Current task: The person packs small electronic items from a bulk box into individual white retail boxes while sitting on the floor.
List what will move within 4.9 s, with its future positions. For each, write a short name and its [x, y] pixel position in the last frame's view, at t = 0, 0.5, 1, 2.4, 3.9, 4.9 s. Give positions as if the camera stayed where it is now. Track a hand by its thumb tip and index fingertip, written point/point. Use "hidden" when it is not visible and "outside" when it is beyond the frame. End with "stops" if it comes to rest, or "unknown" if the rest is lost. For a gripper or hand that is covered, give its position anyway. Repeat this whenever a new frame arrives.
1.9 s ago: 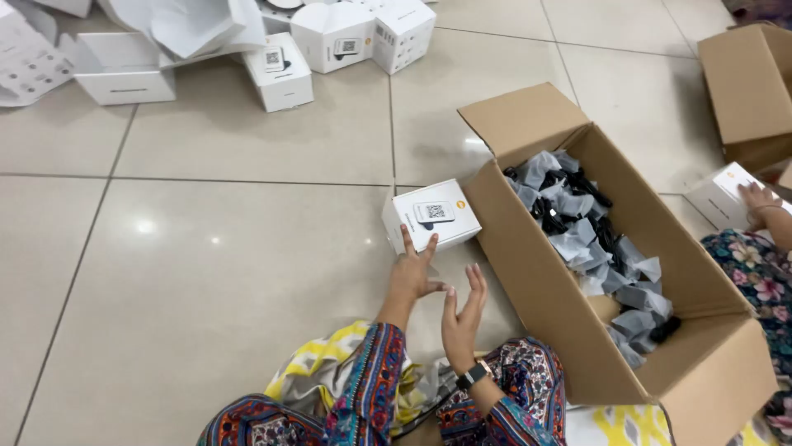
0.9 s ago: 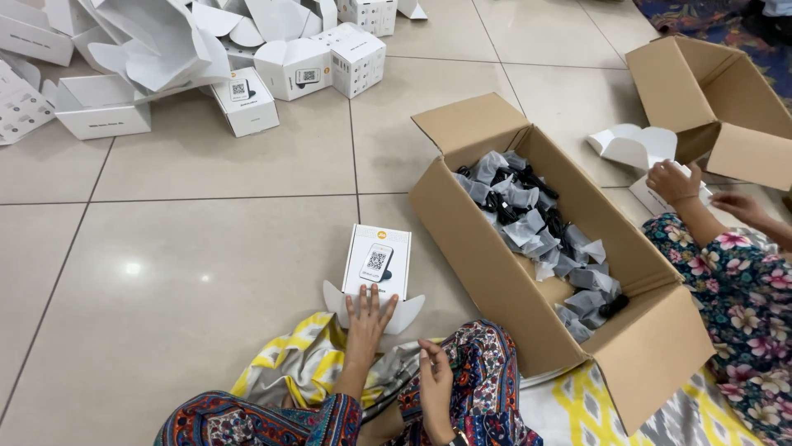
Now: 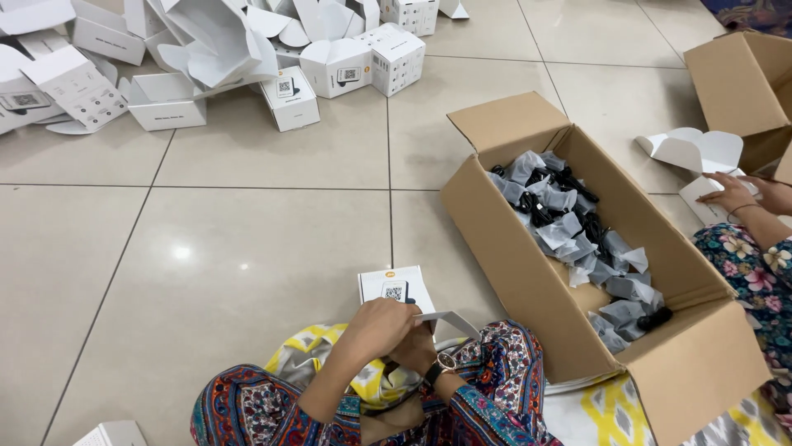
left hand: [416, 320]/[411, 321] [388, 247]/[377, 212] [399, 301]/[379, 280] [387, 329]/[388, 323] [518, 287]/[514, 267] [541, 270]/[540, 255]
right hand: [383, 343]/[385, 324] [378, 339]/[390, 303] [384, 342]/[395, 326] [419, 321]/[416, 315] [544, 275]/[551, 301] [543, 292]/[543, 293]

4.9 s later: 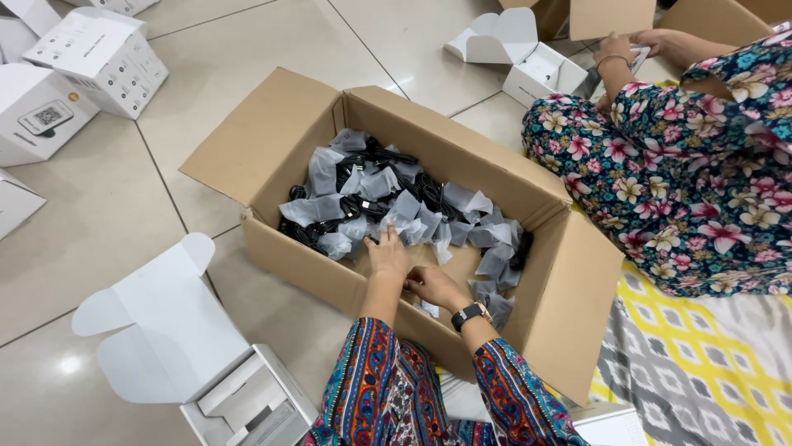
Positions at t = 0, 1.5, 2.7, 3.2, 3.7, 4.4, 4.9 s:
coiled black cable: hidden [393, 276] [224, 400] [220, 413] [233, 418] hidden hidden
power adapter in translucent wrap: [439, 239] [430, 226] [438, 218] [266, 356] [283, 368] [252, 381] [253, 385]
left hand: [400, 253]/[394, 235] [404, 288]/[403, 267] [254, 425]/[225, 407] [246, 431]/[230, 420] [248, 434]/[239, 421] [233, 442]/[190, 406] [239, 435]/[218, 411]
right hand: [406, 283]/[409, 280] [424, 241]/[444, 235] [411, 251]/[435, 243] [249, 399]/[259, 378] [262, 414]/[277, 392] [244, 415]/[250, 389] [238, 420]/[228, 383]

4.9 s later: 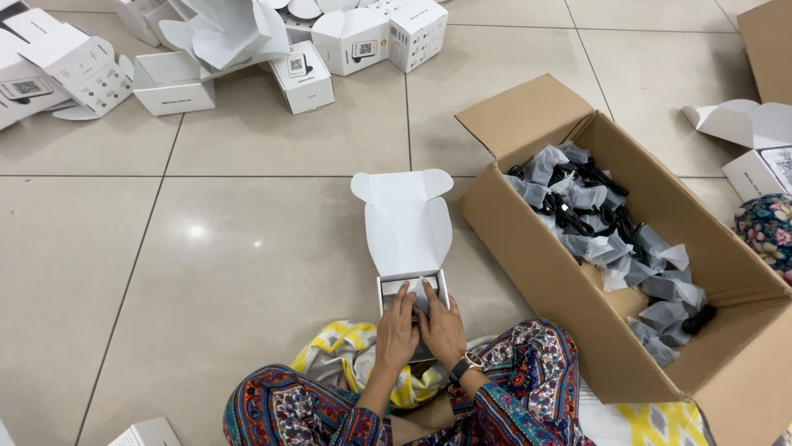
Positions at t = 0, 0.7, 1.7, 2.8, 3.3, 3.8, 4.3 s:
left hand: [413, 322]/[411, 294] [415, 326]/[406, 284] [411, 311]/[397, 279] [412, 318]/[410, 292] [409, 318]/[406, 294] [407, 317]/[405, 296] [405, 315]/[398, 294]

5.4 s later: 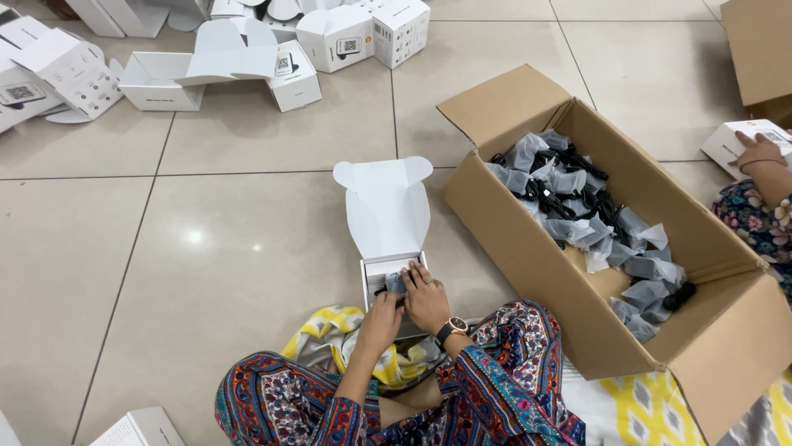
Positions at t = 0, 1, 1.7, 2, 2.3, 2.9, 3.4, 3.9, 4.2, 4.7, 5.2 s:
white retail box with QR code picture: [395, 290] [397, 289] [394, 288] [394, 286] [400, 281] [392, 279] [406, 285] [409, 285] [408, 281] stops
left hand: [402, 309]/[398, 296] [392, 287]/[386, 287] [389, 290]/[382, 265] [371, 298]/[374, 266] [368, 300]/[372, 267] [394, 239]/[363, 215] [404, 312]/[382, 289] [394, 320]/[390, 306] [398, 314]/[390, 301] [401, 311]/[382, 295] [399, 312]/[384, 299]
right hand: [407, 296]/[404, 268] [399, 301]/[396, 284] [394, 317]/[400, 269] [403, 304]/[399, 268] [415, 298]/[418, 261] [421, 298]/[412, 259] [412, 301]/[410, 277] [436, 295]/[438, 288] [434, 282]/[436, 277] [431, 286]/[433, 285] [431, 293]/[435, 287]

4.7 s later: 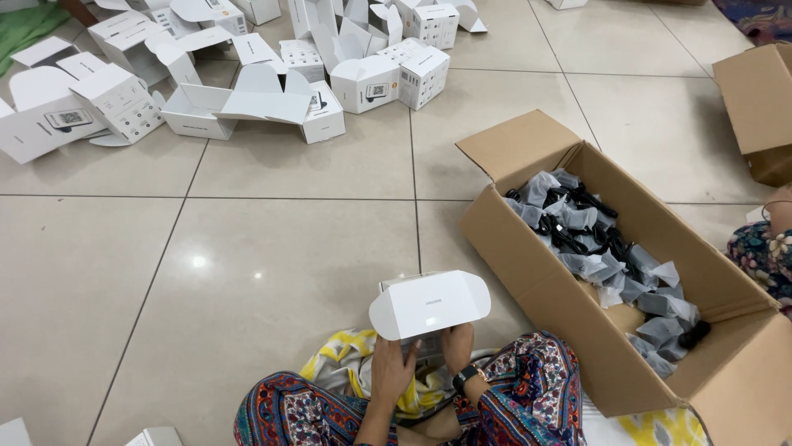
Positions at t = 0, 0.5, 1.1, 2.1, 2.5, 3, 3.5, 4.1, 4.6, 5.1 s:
left hand: [419, 342]/[400, 325] [416, 343]/[401, 329] [355, 323]/[357, 311] [397, 322]/[379, 323] [392, 326]/[377, 326] [395, 333]/[379, 325] [393, 330]/[382, 324] [402, 333]/[391, 326] [405, 336]/[389, 323] [400, 333]/[382, 323]
right hand: [446, 319]/[448, 318] [445, 327]/[448, 321] [498, 284]/[478, 274] [440, 313]/[438, 311] [438, 313]/[439, 316] [441, 315]/[439, 326] [442, 316]/[442, 323] [442, 317]/[444, 319] stops

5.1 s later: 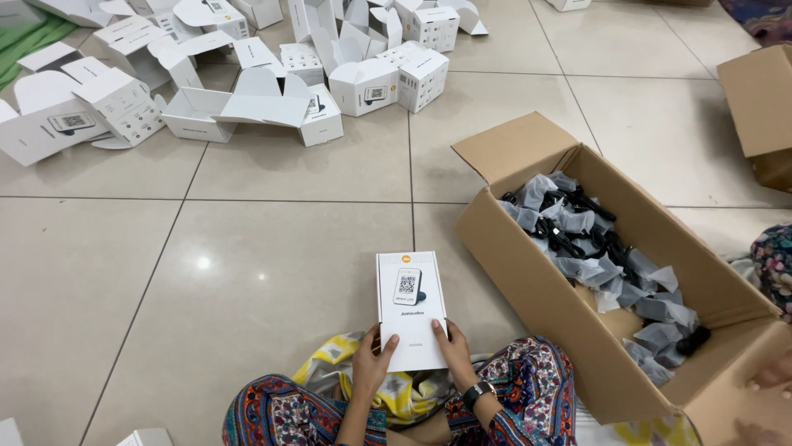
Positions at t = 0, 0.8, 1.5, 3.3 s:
white retail box with QR code picture: [411, 307] [408, 275] [413, 312] outside
left hand: [397, 336]/[379, 325] [389, 288]/[375, 282] [390, 346]/[381, 341] outside/[655, 403]
right hand: [434, 321]/[437, 320] [432, 282]/[438, 267] [443, 342]/[453, 330] [715, 247]/[743, 231]

